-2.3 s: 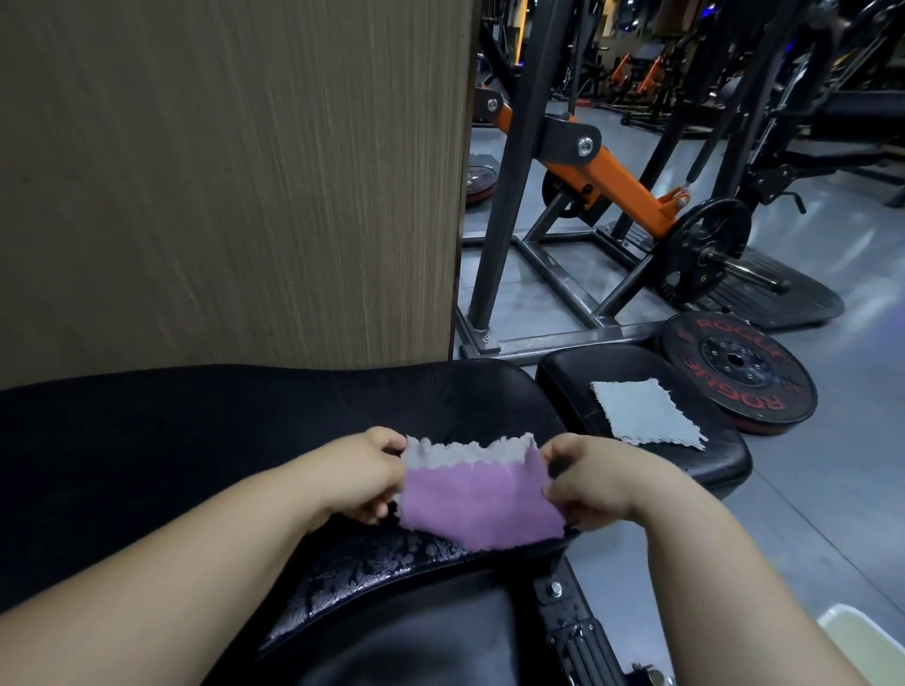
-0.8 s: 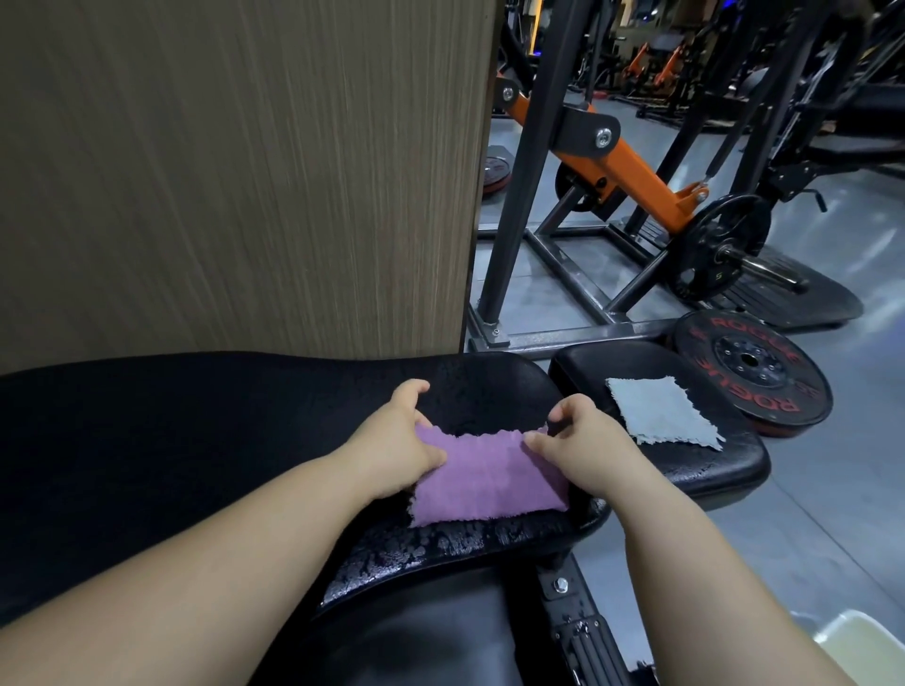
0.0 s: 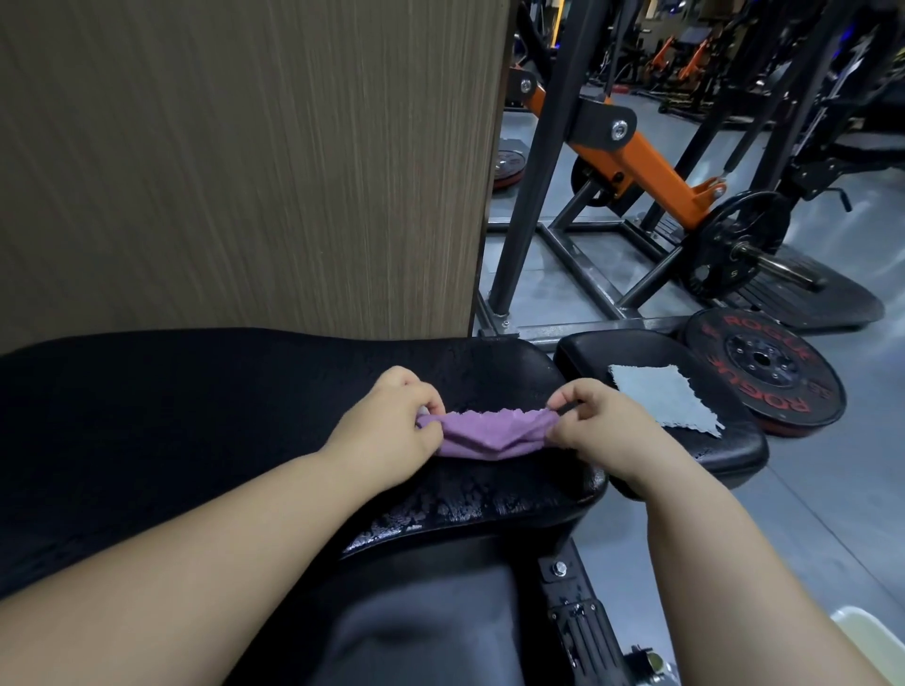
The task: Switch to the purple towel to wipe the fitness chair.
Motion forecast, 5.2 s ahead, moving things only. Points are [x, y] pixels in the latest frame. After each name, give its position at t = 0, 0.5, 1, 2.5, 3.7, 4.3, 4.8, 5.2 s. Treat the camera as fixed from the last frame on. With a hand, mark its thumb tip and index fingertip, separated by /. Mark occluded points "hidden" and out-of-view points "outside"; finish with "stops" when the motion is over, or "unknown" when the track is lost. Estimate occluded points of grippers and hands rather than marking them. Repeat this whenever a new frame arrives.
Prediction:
purple towel: [489, 433] [479, 433] [475, 433] [498, 375] [478, 401] [483, 427] [487, 451] [506, 411]
left hand: [436, 417]/[442, 421] [428, 440]/[414, 415] [421, 439]/[400, 418] [436, 361]/[437, 338] [421, 363]/[435, 364] [414, 400]/[435, 398] [446, 410]/[457, 412] [495, 374]/[494, 370]
right hand: [547, 434]/[547, 415] [523, 437]/[533, 412] [513, 440]/[535, 438] [551, 346]/[560, 309] [533, 371]/[533, 375] [522, 418]/[529, 424] [496, 437]/[508, 439] [493, 387]/[505, 379]

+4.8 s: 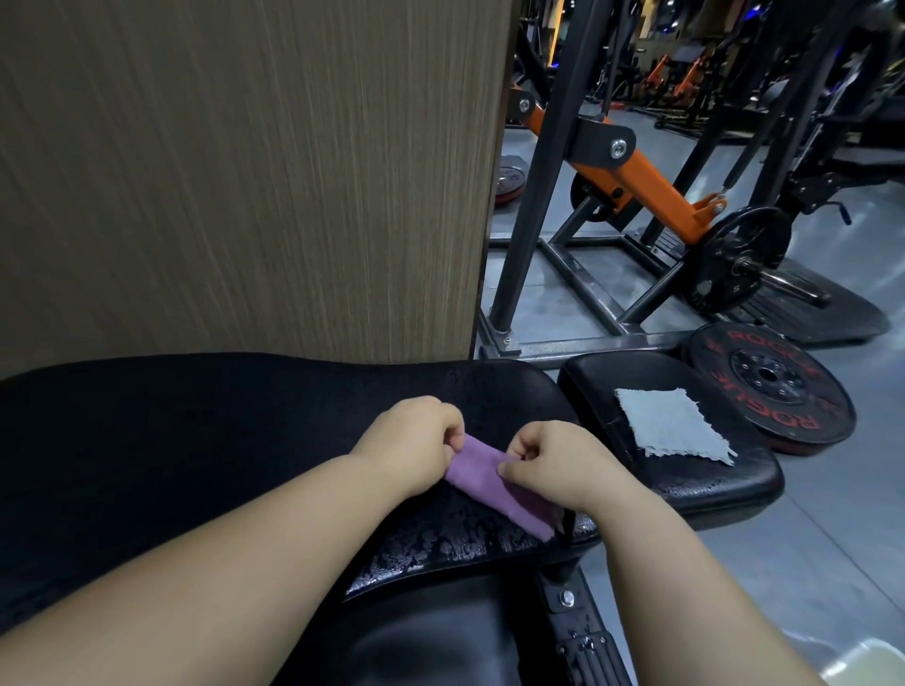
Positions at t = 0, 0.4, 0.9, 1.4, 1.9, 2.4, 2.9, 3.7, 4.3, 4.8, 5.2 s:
purple towel: [492, 484] [512, 444] [507, 500] [460, 486] [451, 377] [463, 483] [449, 405] [440, 535] [405, 372] [425, 518] [416, 501]
left hand: [449, 439]/[460, 441] [499, 405]/[498, 399] [474, 439]/[471, 412] [389, 446]/[387, 398] [390, 447]/[388, 395] [390, 447]/[387, 398] [390, 447]/[387, 396] [389, 446]/[387, 398] [390, 446]/[386, 395] [381, 442]/[381, 397] [307, 441]/[301, 397]
right hand: [500, 468]/[513, 471] [497, 419]/[510, 412] [509, 461]/[538, 455] [456, 521]/[463, 445] [443, 382]/[456, 350] [460, 522]/[461, 455] [437, 424]/[450, 379] [454, 561]/[434, 506] [408, 372]/[405, 346] [453, 529]/[396, 493] [384, 491]/[432, 441]

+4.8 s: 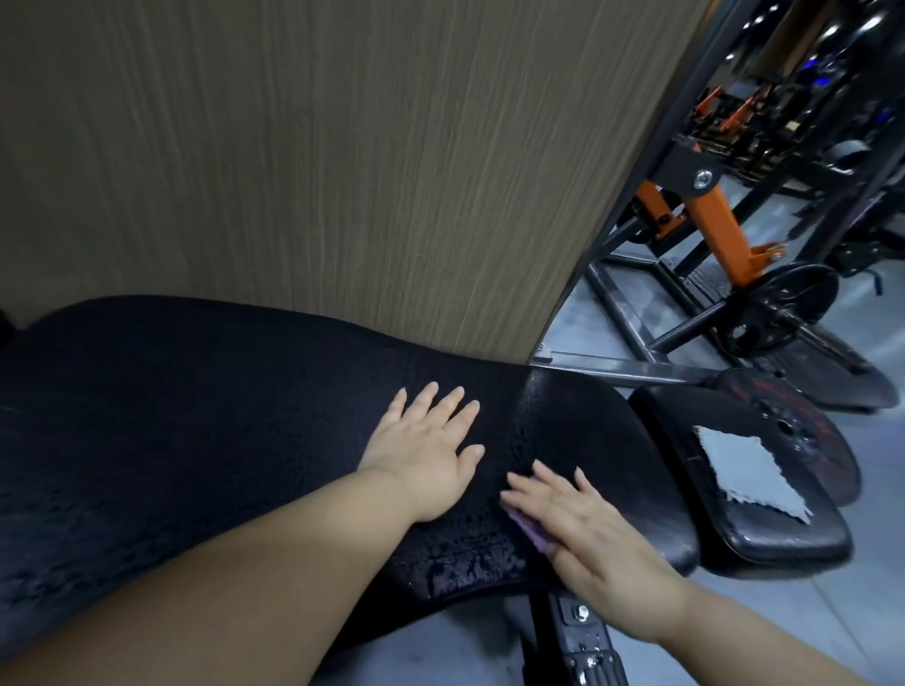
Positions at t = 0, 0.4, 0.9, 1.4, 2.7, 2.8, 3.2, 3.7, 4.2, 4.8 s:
purple towel: [527, 526] [524, 508] [471, 395] [471, 414] [454, 412] [454, 477] [453, 546] [448, 365] [441, 414] [418, 570]
left hand: [479, 439]/[475, 392] [410, 426]/[398, 378] [411, 429]/[402, 375] [412, 427]/[405, 376] [413, 427]/[405, 378] [412, 426]/[404, 377] [410, 425]/[402, 377] [406, 422]/[403, 375] [406, 421]/[405, 378] [338, 430]/[338, 387]
right hand: [554, 542]/[499, 495] [506, 496]/[533, 448] [467, 396]/[472, 356] [457, 416]/[470, 371] [441, 413]/[451, 373] [437, 487]/[446, 428] [439, 552]/[441, 490] [443, 366]/[447, 336] [434, 416]/[439, 374] [397, 585]/[408, 505]

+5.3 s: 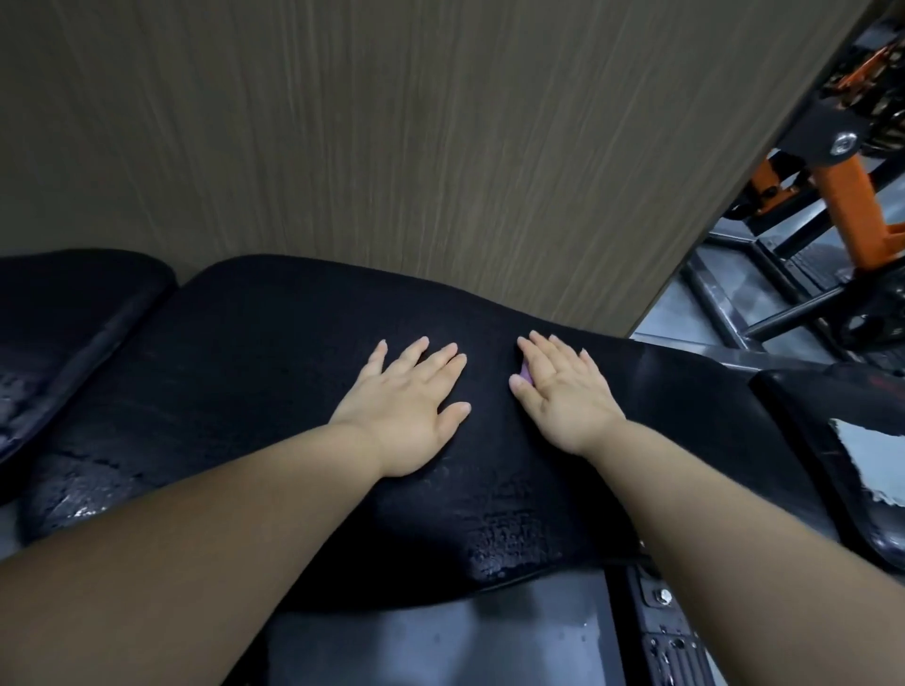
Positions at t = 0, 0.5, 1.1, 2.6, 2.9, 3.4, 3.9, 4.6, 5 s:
purple towel: [525, 372] [521, 314] [523, 543] [508, 530] [486, 451] [474, 303] [472, 365] [412, 537] [483, 540]
left hand: [466, 395]/[463, 346] [466, 395]/[462, 344] [463, 392]/[460, 344] [455, 390]/[457, 346] [412, 378]/[416, 337] [400, 375]/[412, 332] [402, 374]/[414, 334] [426, 393]/[428, 351] [501, 506]/[477, 431]
right hand: [515, 374]/[522, 334] [510, 312]/[521, 294] [513, 552]/[505, 485] [497, 545]/[488, 462] [471, 459]/[471, 398] [462, 303]/[476, 277] [457, 367]/[467, 324] [429, 524]/[410, 426] [516, 411]/[514, 369]

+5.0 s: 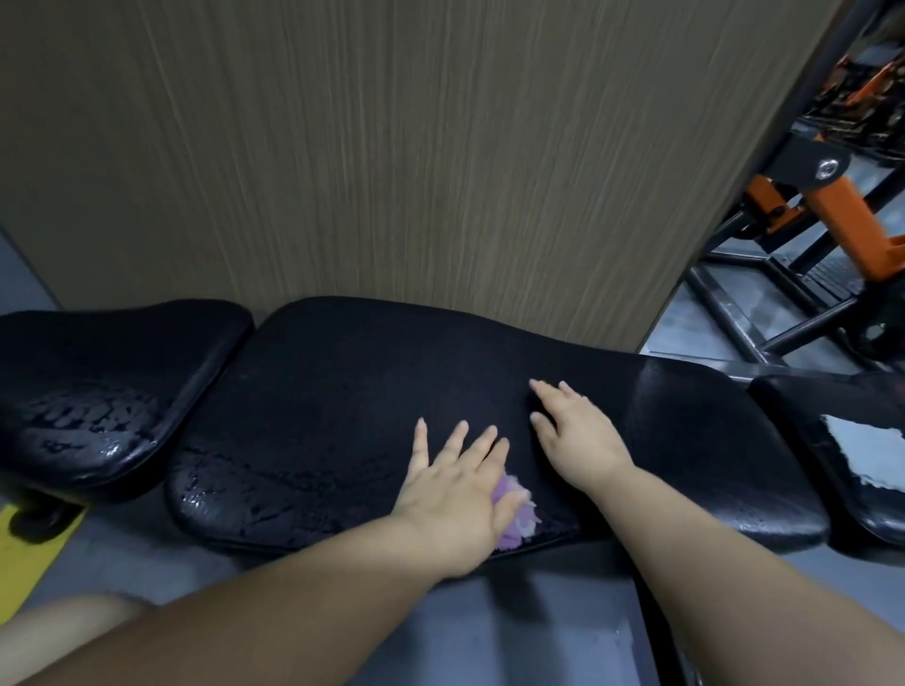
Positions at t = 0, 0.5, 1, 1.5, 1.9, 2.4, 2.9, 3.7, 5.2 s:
purple towel: [512, 512] [500, 426] [493, 344] [499, 326] [496, 338] [474, 445] [437, 511] [436, 365] [378, 446]
left hand: [525, 482]/[503, 428] [508, 409]/[496, 369] [497, 328]/[486, 305] [500, 310]/[486, 309] [495, 330]/[488, 317] [471, 437]/[471, 395] [432, 506]/[436, 445] [435, 358]/[429, 326] [374, 441]/[380, 395]
right hand: [534, 412]/[532, 378] [526, 408]/[523, 375] [523, 396]/[516, 360] [520, 395]/[512, 358] [517, 392]/[511, 358] [521, 397]/[514, 362] [460, 420]/[461, 382] [451, 376]/[450, 346] [437, 385]/[446, 354]

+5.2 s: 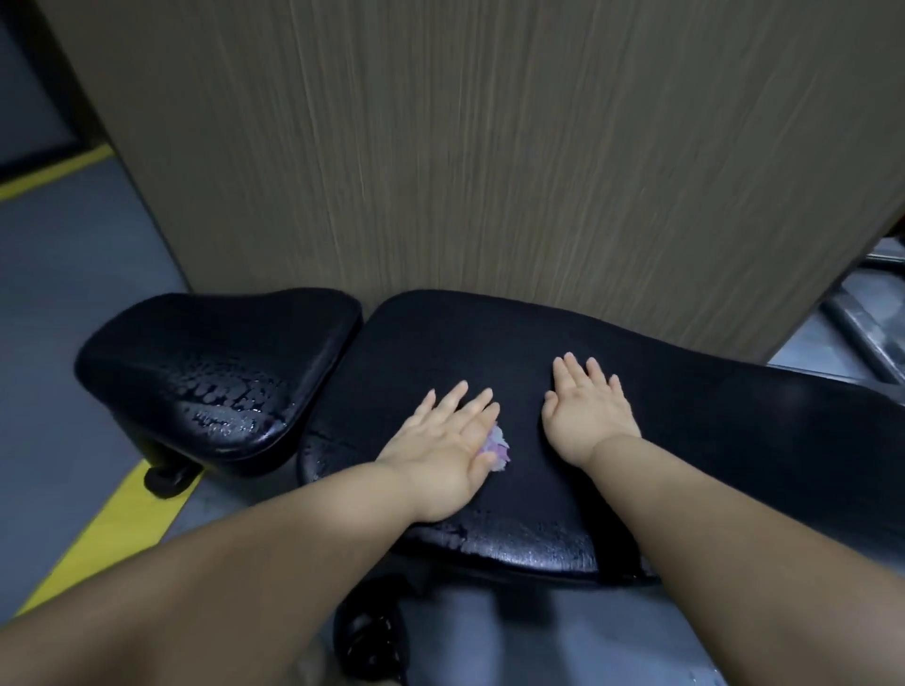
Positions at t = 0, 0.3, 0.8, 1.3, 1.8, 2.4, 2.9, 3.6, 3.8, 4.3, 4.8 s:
purple towel: [493, 448] [474, 490] [475, 461] [484, 359] [491, 312] [488, 316] [448, 417] [403, 415] [415, 374] [430, 306] [418, 308]
left hand: [491, 443]/[494, 395] [473, 485]/[478, 429] [471, 457]/[470, 403] [482, 353]/[478, 321] [487, 306]/[484, 281] [482, 314]/[482, 292] [446, 414]/[453, 373] [400, 413]/[405, 369] [410, 371]/[412, 336] [424, 302]/[423, 279] [416, 306]/[413, 282]
right hand: [552, 389]/[558, 356] [507, 420]/[510, 379] [492, 421]/[494, 379] [493, 385]/[491, 347] [493, 379]/[495, 340] [486, 377]/[491, 338] [489, 380]/[495, 342] [438, 409]/[430, 365] [433, 397]/[427, 354] [430, 377]/[421, 336] [428, 381]/[421, 340]

